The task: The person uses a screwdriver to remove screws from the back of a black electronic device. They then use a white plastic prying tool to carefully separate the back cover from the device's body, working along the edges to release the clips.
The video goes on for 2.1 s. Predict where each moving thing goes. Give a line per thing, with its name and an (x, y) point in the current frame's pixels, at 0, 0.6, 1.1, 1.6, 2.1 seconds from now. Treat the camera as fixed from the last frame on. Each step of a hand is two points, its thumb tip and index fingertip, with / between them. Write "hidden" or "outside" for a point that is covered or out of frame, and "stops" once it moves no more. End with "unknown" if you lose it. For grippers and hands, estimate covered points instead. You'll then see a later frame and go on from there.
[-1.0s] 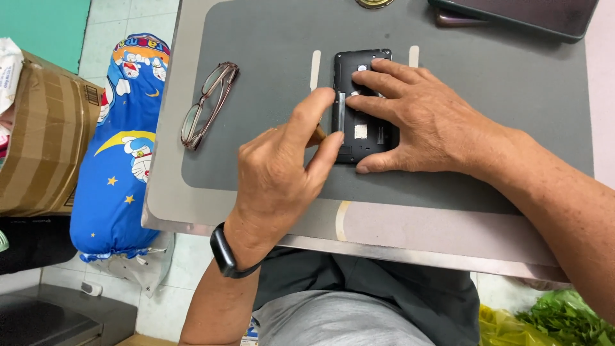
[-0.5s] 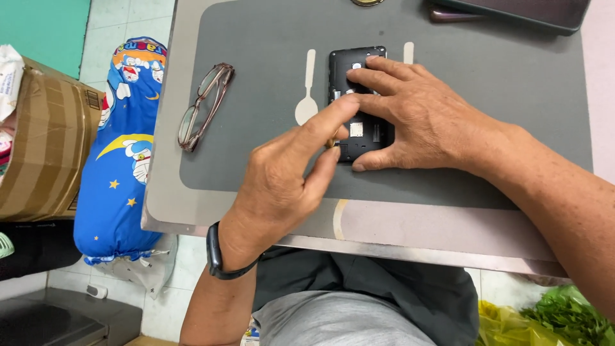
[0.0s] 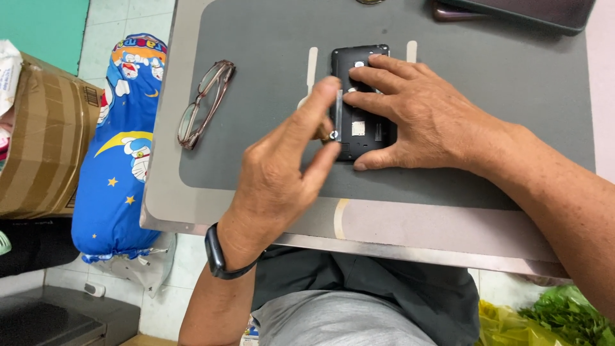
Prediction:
left hand: (332, 142)/(329, 87) (327, 146)/(338, 102) (327, 126)/(318, 93) (327, 124)/(325, 94) (323, 140)/(337, 94)

